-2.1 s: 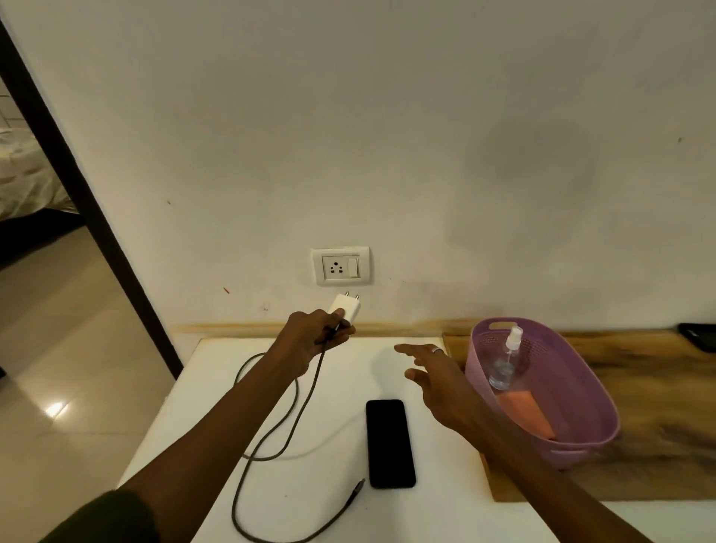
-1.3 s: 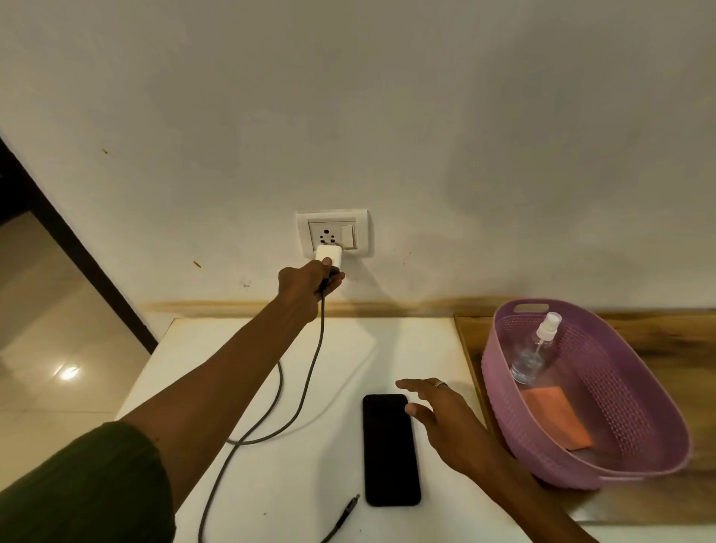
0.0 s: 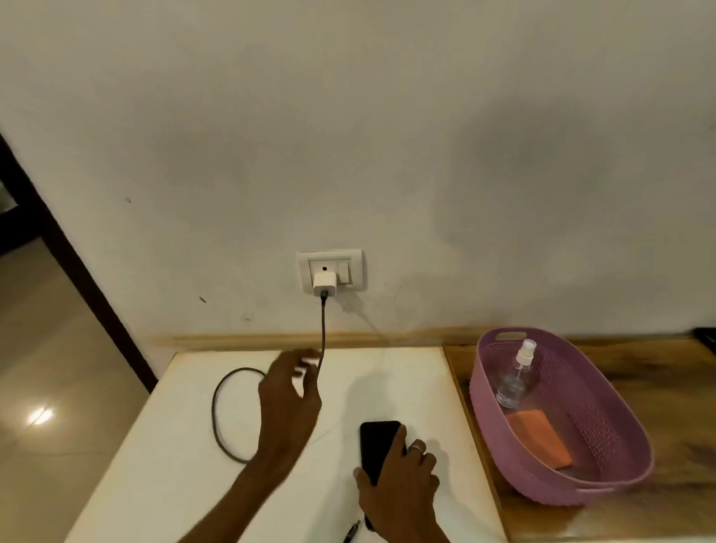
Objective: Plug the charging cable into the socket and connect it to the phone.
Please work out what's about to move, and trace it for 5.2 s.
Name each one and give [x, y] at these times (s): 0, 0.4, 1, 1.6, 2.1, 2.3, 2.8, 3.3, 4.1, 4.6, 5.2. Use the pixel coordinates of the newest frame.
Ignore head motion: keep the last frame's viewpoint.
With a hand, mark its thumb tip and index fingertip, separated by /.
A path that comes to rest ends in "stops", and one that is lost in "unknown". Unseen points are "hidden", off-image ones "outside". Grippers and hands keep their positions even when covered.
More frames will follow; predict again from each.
dark charging cable: [233, 455] [247, 459] [235, 485] outside outside outside outside outside outside [285, 508] [290, 472]
black smartphone: [378, 453] [381, 465] [397, 464] [425, 436] [420, 464] [418, 470] [416, 456] [410, 445] [414, 452] [413, 442] [396, 444]
left hand: [311, 369]/[319, 353] [340, 503]/outside [337, 501]/[343, 506] outside/[408, 541] outside/[393, 526] outside/[389, 524] outside/[350, 496] [398, 534]/[323, 478] outside/[328, 497] outside outside
right hand: [357, 464]/[408, 423] [355, 474]/[416, 432] [401, 417]/[376, 434] [482, 379]/[403, 368] [455, 410]/[400, 392] [457, 415]/[401, 403] [462, 409]/[397, 392] [461, 403]/[388, 385] [453, 420]/[391, 399] [438, 416]/[398, 413] [377, 430]/[400, 428]

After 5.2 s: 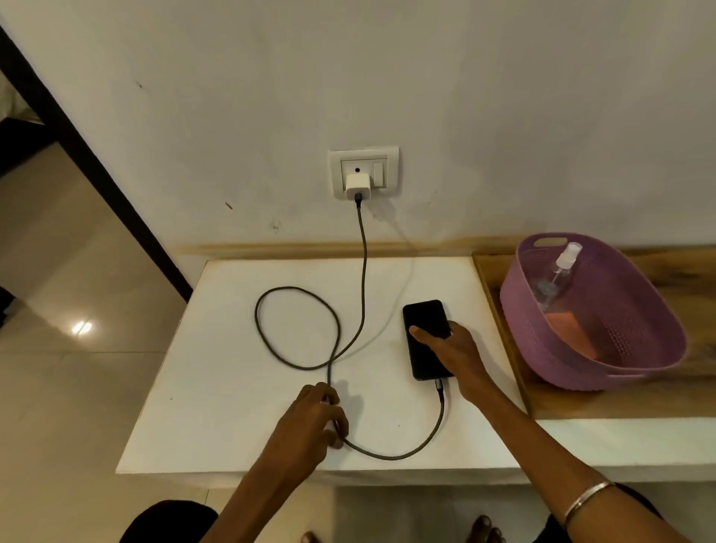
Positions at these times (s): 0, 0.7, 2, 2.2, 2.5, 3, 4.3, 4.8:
dark charging cable: [331, 360] [334, 357] [332, 356] [332, 356] [332, 356] [332, 356] [343, 356] [348, 345]
black smartphone: [428, 339] [418, 346] [422, 359] [422, 359] [422, 359] [422, 359] [423, 363] [418, 349]
left hand: [338, 436]/[347, 434] [329, 433]/[348, 425] [340, 253]/[335, 230] [343, 248]/[337, 226] [339, 248]/[334, 227] [340, 296]/[341, 268] [334, 391]/[335, 363] [330, 379]/[340, 336]
right hand: [411, 327]/[430, 327] [396, 361]/[442, 343] [391, 245]/[383, 190] [388, 243]/[380, 188] [393, 244]/[384, 188] [429, 321]/[432, 263] [411, 405]/[450, 378] [411, 387]/[442, 361]

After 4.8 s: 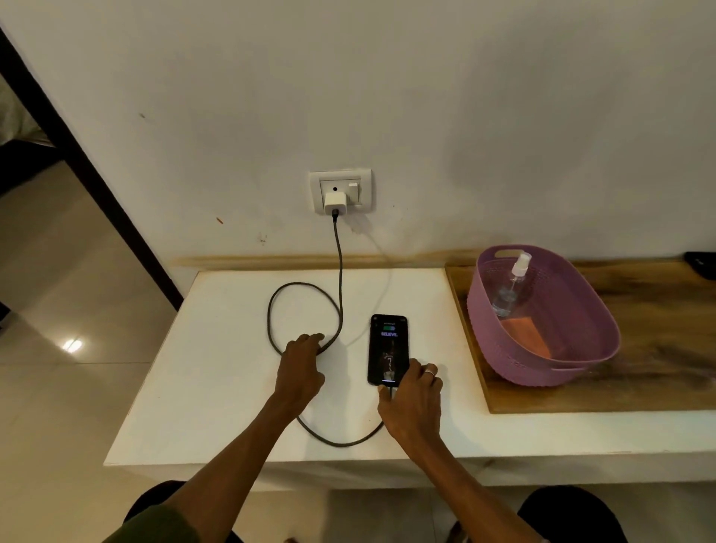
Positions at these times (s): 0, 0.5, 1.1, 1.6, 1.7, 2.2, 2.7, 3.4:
dark charging cable: [326, 347] [339, 333] [343, 329] [323, 347] [325, 346] [342, 319] [319, 358] [317, 343]
black smartphone: [388, 349] [384, 329] [382, 315] stops
left hand: [308, 378]/[319, 339] [325, 361]/[338, 329] [331, 352]/[341, 321] [334, 353]/[303, 314] [335, 353]/[307, 312] [345, 255]/[344, 249] [339, 415]/[337, 365] [310, 369]/[326, 359]
right hand: [382, 385]/[411, 361] [384, 363]/[406, 340] [382, 350]/[404, 328] [382, 351]/[400, 329] [382, 348]/[401, 328] [381, 345]/[402, 326] stops

